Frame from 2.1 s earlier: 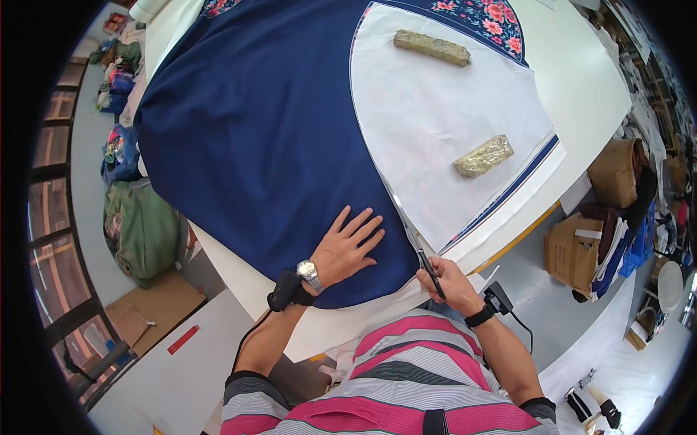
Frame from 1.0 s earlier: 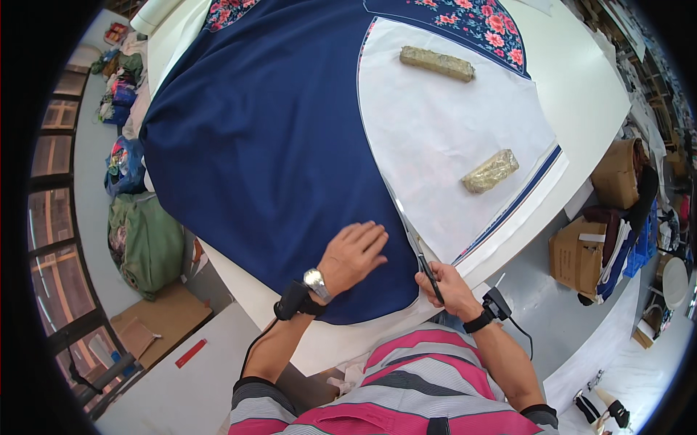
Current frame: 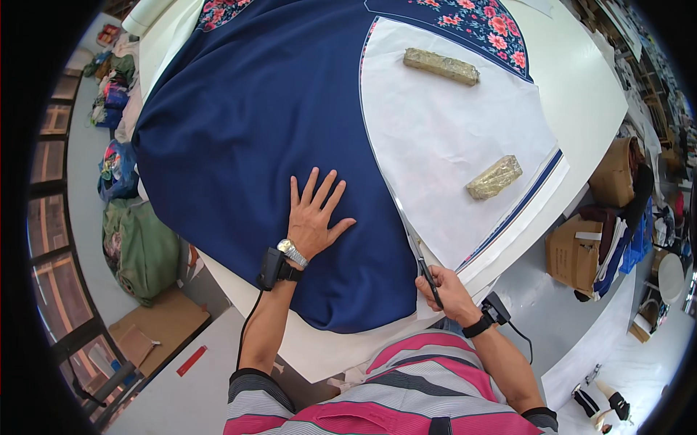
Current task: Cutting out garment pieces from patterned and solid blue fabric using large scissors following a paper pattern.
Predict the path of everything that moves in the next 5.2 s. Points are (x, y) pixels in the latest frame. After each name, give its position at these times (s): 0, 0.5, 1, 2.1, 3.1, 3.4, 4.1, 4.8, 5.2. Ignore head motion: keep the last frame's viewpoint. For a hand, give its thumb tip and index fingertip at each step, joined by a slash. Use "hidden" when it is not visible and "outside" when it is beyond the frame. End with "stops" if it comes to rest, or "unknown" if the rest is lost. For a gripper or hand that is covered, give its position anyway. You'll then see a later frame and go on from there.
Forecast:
large black-handled scissors: (418, 253) (413, 246) (408, 239) (399, 229) (390, 214) (386, 206) (380, 195) (374, 179) (372, 175)
right hand: (415, 277)/(425, 286) (411, 272)/(419, 283) (405, 266)/(412, 277) (394, 253)/(403, 265) (384, 236)/(391, 252) (379, 225)/(386, 243) (373, 215)/(381, 236) (366, 197)/(373, 218) (364, 192)/(370, 215)

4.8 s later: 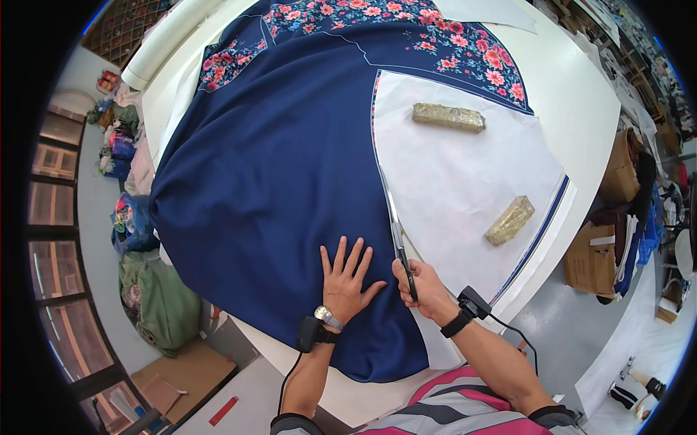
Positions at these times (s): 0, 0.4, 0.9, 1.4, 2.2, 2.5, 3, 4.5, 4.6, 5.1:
large black-handled scissors: (399, 240) (397, 237) (392, 227) (388, 219) (384, 208) (381, 204) (379, 197) hidden (373, 178) (375, 176)
right hand: (393, 259)/(401, 276) (391, 255)/(398, 274) (386, 246)/(394, 266) (382, 236)/(389, 257) (375, 222)/(381, 243) (373, 215)/(379, 238) (370, 208)/(375, 231) unknown

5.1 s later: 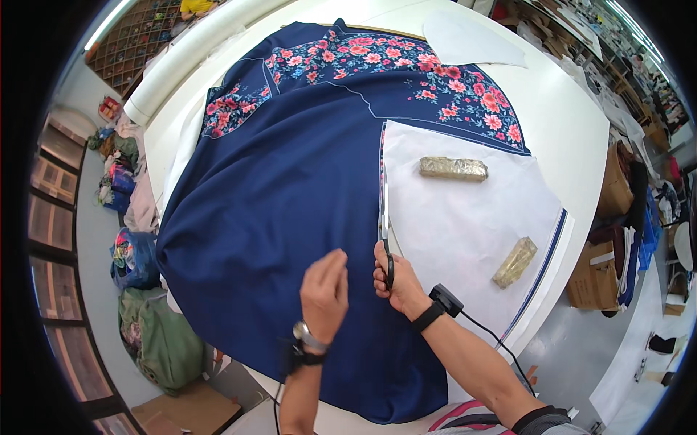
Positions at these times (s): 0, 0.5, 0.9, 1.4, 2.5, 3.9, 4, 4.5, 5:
large black-handled scissors: (386, 232) (405, 281) (496, 312) (574, 197) (486, 126) (396, 88) stops
left hand: (342, 270)/(343, 255) (355, 273)/(355, 260) (385, 315)/(382, 303) (430, 246)/(423, 233) (427, 161)/(412, 156) (425, 141)/(396, 135) stops
right hand: (378, 240)/(384, 264) (404, 300)/(411, 321) (501, 347)/(505, 348) (588, 219)/(590, 220) (502, 121)/(510, 116) (410, 70)/(409, 64) stops

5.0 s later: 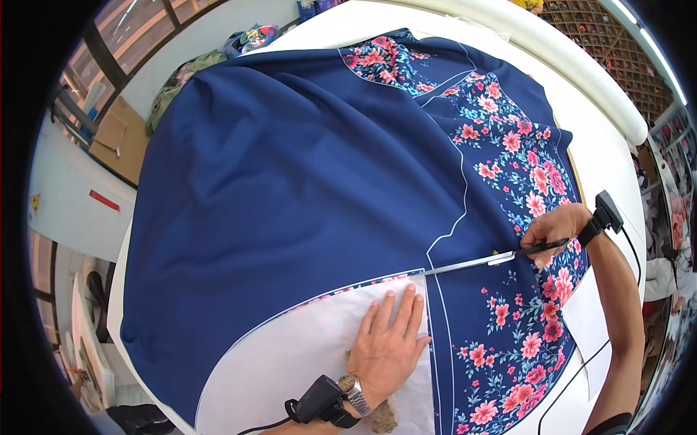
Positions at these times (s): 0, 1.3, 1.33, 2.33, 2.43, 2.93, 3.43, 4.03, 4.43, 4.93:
large black-handled scissors: (500, 258) (485, 261) (485, 261) (473, 261) (472, 261) (467, 262) (462, 262) (456, 261) (450, 262) (444, 263)
right hand: (534, 271)/(543, 260) (520, 275)/(532, 264) (519, 276)/(531, 264) (508, 278)/(522, 262) (507, 279)/(520, 263) (503, 279)/(514, 263) (496, 278)/(510, 261) (492, 278)/(504, 259) (486, 278)/(498, 260) (478, 279)/(492, 260)

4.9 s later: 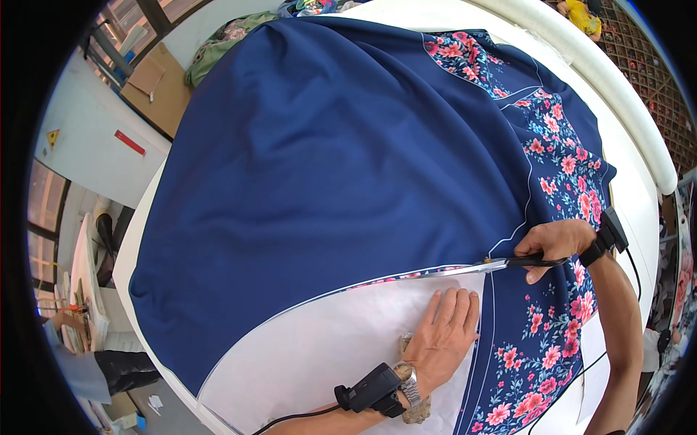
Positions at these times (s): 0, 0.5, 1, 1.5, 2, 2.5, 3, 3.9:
large black-handled scissors: (493, 264) (487, 264) (485, 263) (548, 376) outside outside stops
right hand: (525, 286)/(538, 270) (519, 286)/(532, 269) (517, 286)/(530, 269) (527, 408)/(534, 409) outside outside outside outside

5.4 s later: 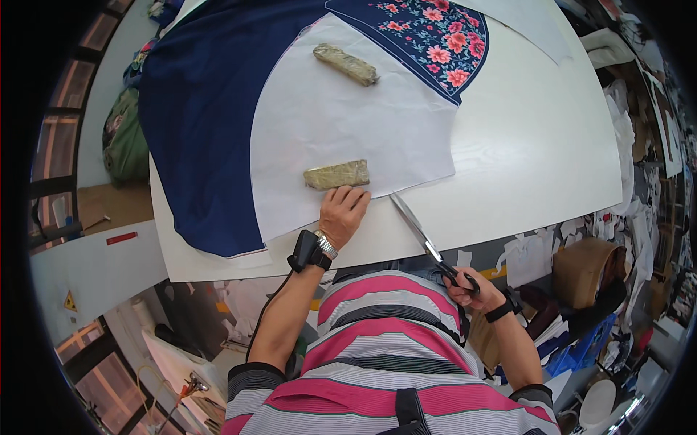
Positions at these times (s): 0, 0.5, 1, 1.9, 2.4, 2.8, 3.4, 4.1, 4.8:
large black-handled scissors: (435, 252) (431, 254) (430, 252) (430, 253) (434, 250) (507, 215) (554, 151) stops
long tape-wrapped pattern weight: (345, 64) (345, 64) (345, 64) (345, 64) (345, 64) (345, 64) (345, 64) (317, 145) (390, 136)
short yellowish tape-wrapped pattern weight: (337, 174) (337, 174) (337, 174) (337, 174) (337, 174) (337, 174) (337, 174) (329, 170) (387, 146)
left hand: (362, 206)/(367, 194) (367, 205)/(374, 193) (366, 207)/(374, 193) (365, 208)/(375, 193) (366, 207)/(374, 193) (363, 209)/(369, 196) (350, 217)/(347, 202) (352, 217)/(350, 199) (347, 216)/(345, 201)
right hand: (458, 274)/(452, 284) (439, 282)/(446, 286) (439, 281)/(448, 284) (438, 281)/(447, 286) (443, 280)/(453, 284) (500, 248)/(505, 253) (433, 118)/(443, 97) (354, 164)/(352, 141) (408, 158)/(413, 140)

